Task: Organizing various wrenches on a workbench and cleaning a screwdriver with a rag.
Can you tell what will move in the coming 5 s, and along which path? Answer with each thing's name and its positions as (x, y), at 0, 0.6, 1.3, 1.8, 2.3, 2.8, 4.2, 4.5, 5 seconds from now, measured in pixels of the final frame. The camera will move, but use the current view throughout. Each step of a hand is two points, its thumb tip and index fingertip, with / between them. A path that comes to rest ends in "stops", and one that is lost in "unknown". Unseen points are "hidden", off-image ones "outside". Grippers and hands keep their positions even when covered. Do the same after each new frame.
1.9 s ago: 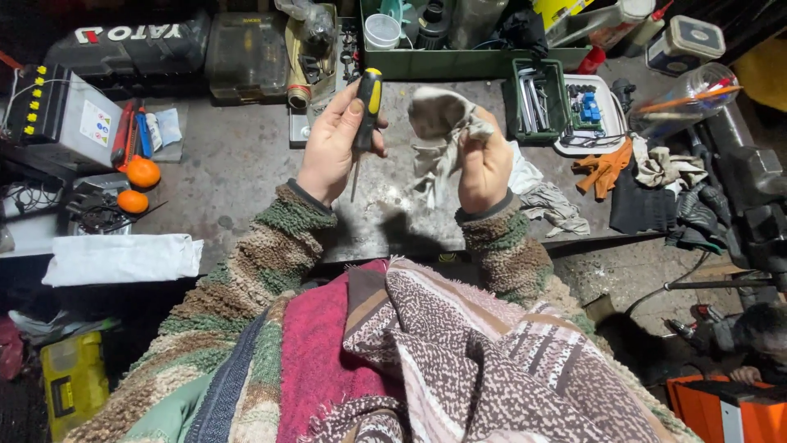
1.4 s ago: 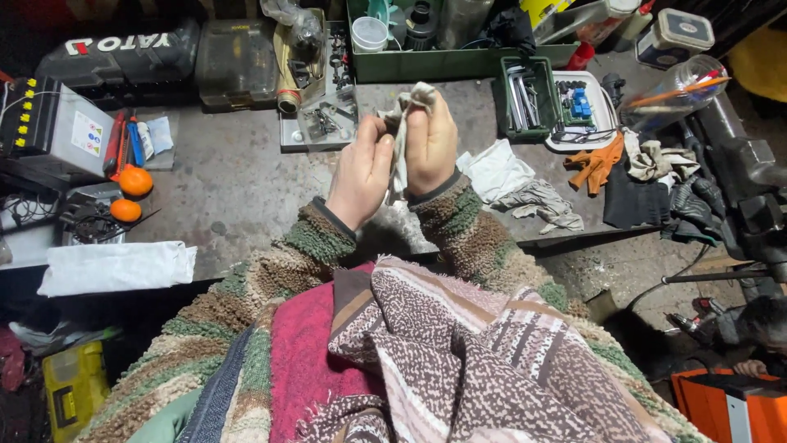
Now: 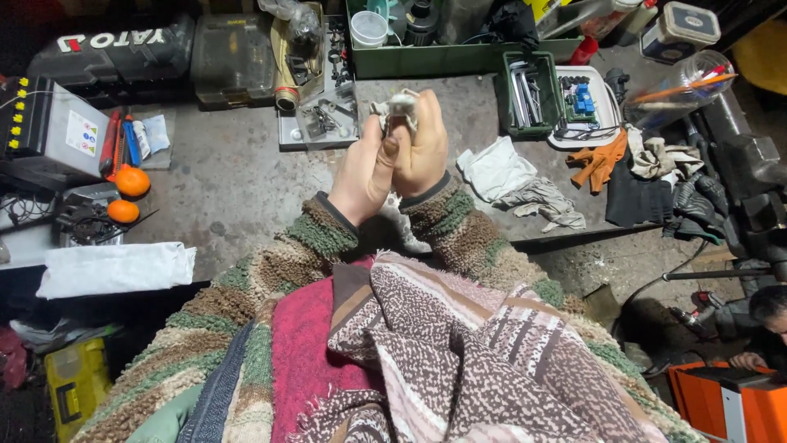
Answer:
black and yellow screwdriver: hidden hidden hidden (405, 154) (413, 150) hidden (416, 135) (420, 129) (420, 139)
dirty off-white rag: (398, 113) (395, 113) (390, 115) (450, 113) (445, 114) (426, 107) (433, 96) (443, 109) (450, 103)
left hand: (400, 137)/(395, 133) (404, 133)/(407, 111) (383, 129)/(417, 121) (402, 134)/(418, 152) (417, 165)/(427, 140) (408, 156)/(401, 131) (410, 154)/(402, 128) (410, 153)/(400, 130) (415, 159)/(406, 134)
right hand: (400, 125)/(393, 100) (392, 128)/(391, 97) (384, 132)/(411, 82) (501, 71)/(465, 78) (485, 74)/(453, 82) (448, 91)/(449, 87) (443, 98)/(450, 85) (488, 67)/(450, 84) (476, 74)/(479, 85)

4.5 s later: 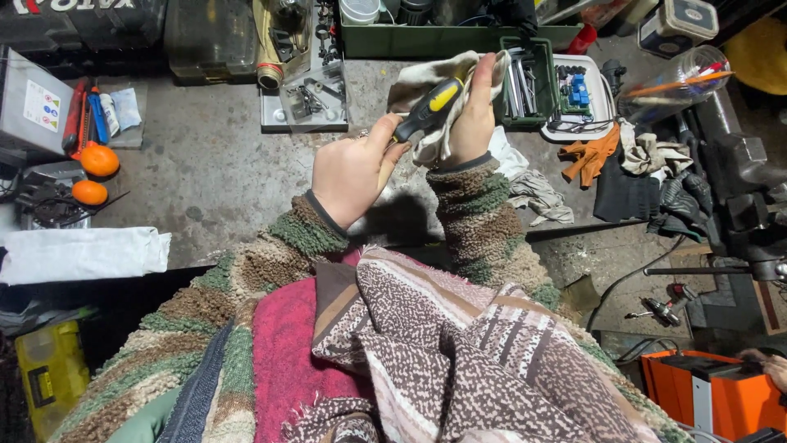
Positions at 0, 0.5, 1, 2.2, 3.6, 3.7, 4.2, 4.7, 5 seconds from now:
dirty off-white rag: (440, 98) (448, 93) (425, 102) (431, 114) (416, 124) (422, 129) (421, 141) (398, 116) (400, 109)
left hand: (404, 144)/(394, 119) (409, 150)/(400, 124) (415, 131)/(389, 179) (414, 138)/(409, 151) (402, 148)/(404, 132) (400, 143)/(386, 130) (404, 129)/(381, 176) (389, 149)/(391, 114) (393, 149)/(391, 127)
right hand: (489, 56)/(448, 71) (477, 63)/(478, 74) (461, 54)/(455, 28) (472, 45)/(458, 89) (442, 66)/(441, 74) (434, 73)/(433, 77) (471, 86)/(393, 82) (437, 90)/(451, 65) (423, 98)/(458, 69)

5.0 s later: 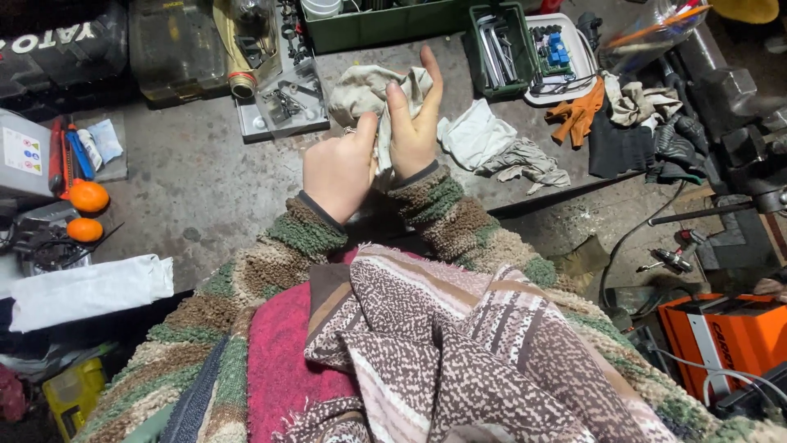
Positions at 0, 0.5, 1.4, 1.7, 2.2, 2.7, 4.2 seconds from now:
black and yellow screwdriver: (386, 116) (390, 129) hidden hidden (394, 115) (383, 84) hidden
dirty off-white rag: (375, 101) (387, 116) (391, 121) (380, 116) (386, 119) (373, 143) (341, 113)
left hand: (375, 142)/(370, 121) (374, 155)/(371, 134) (383, 152)/(377, 126) (374, 145)/(367, 123) (377, 154)/(372, 131) (366, 134)/(354, 129) unknown
right hand: (397, 87)/(428, 52) (420, 84)/(419, 76) (428, 76)/(412, 89) (394, 88)/(406, 73) (426, 67)/(413, 82) (379, 96)/(372, 79) (333, 96)/(337, 100)

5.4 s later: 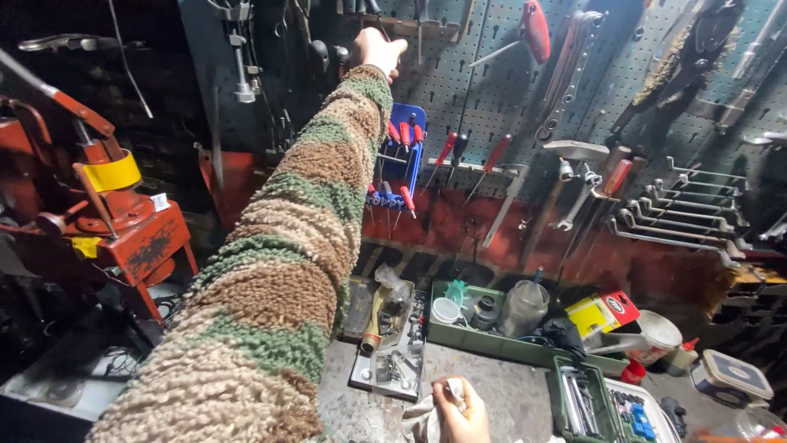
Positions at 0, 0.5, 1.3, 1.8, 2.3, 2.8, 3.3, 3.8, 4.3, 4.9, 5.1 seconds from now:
dirty off-white rag: (424, 413) (426, 417) (466, 393) (444, 420) outside (446, 422) outside outside outside outside outside
black-handled screwdriver: hidden (380, 24) (441, 342) (464, 413) outside outside outside outside outside outside outside
left hand: (404, 39)/(395, 52) (389, 50)/(388, 47) (423, 395)/(425, 389) outside outside outside outside outside outside outside outside
right hand: (436, 387)/(437, 389) (437, 387)/(438, 390) (511, 369)/(482, 341) (455, 395)/(480, 386) (566, 442)/outside outside outside outside outside/(482, 442) (520, 427)/(514, 415) outside/(545, 436)

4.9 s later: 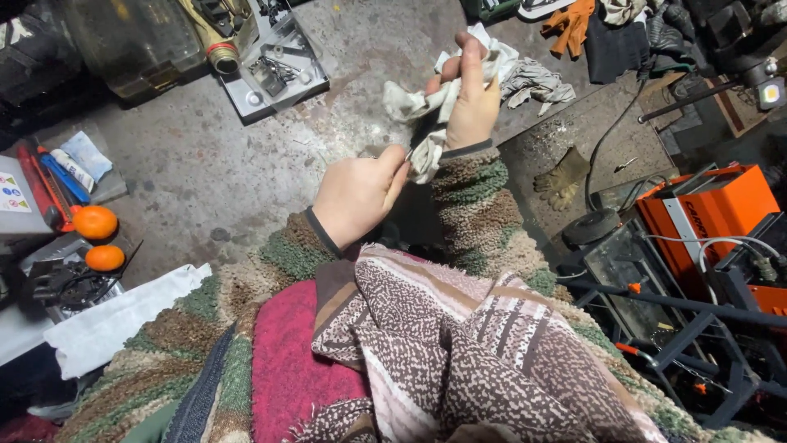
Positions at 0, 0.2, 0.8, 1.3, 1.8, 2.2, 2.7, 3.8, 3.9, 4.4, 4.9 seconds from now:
dirty off-white rag: (428, 111) (464, 95) (435, 114) (413, 138) (463, 113) (437, 123) (430, 86) (468, 57) (484, 30) (449, 55) (412, 81)
black-handled screwdriver: (418, 135) (420, 138) (426, 138) (426, 132) (432, 129) (437, 134) (445, 102) (473, 76) (473, 73) (472, 5) (399, 43)
left hand: (406, 165)/(392, 169) (400, 173)/(391, 174) (415, 167)/(401, 166) (412, 167)/(399, 169) (413, 166)/(401, 167) (429, 159)/(412, 164) (431, 136)/(416, 140) (454, 113)/(442, 119) (456, 112)/(443, 121) (453, 76)/(441, 96) (387, 25)/(370, 24)
right hand: (472, 45)/(457, 37) (520, 39)/(488, 39) (464, 53)/(463, 38) (429, 84)/(442, 62) (515, 54)/(486, 46) (467, 58)/(466, 38) (493, 29)/(453, 26) outside outside outside (395, 71)/(396, 57)

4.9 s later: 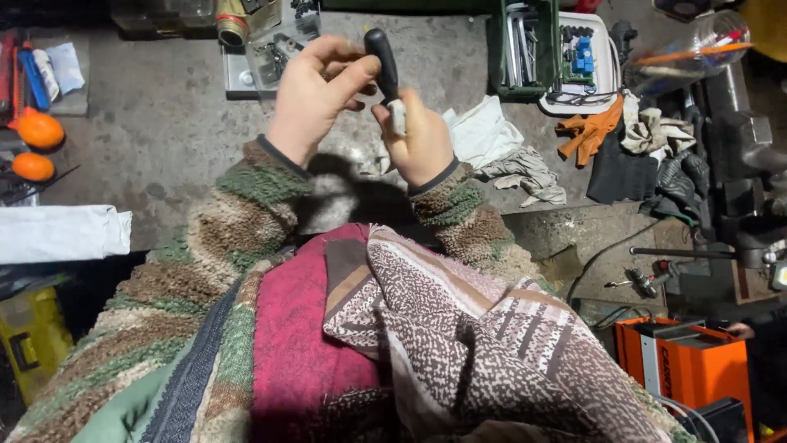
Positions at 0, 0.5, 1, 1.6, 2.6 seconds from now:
dirty off-white rag: (395, 126) (384, 170) (381, 150) (371, 132) (360, 141)
black-handled screwdriver: (389, 86) (364, 108) (369, 97) (357, 88) outside
left hand: (373, 65)/(364, 57) (345, 68)/(351, 39) (356, 78)/(365, 53) (345, 82)/(350, 47) outside
right hand: (379, 111)/(389, 97) (354, 133)/(355, 94) (361, 125)/(367, 84) (373, 137)/(384, 66) (351, 105)/(348, 51)

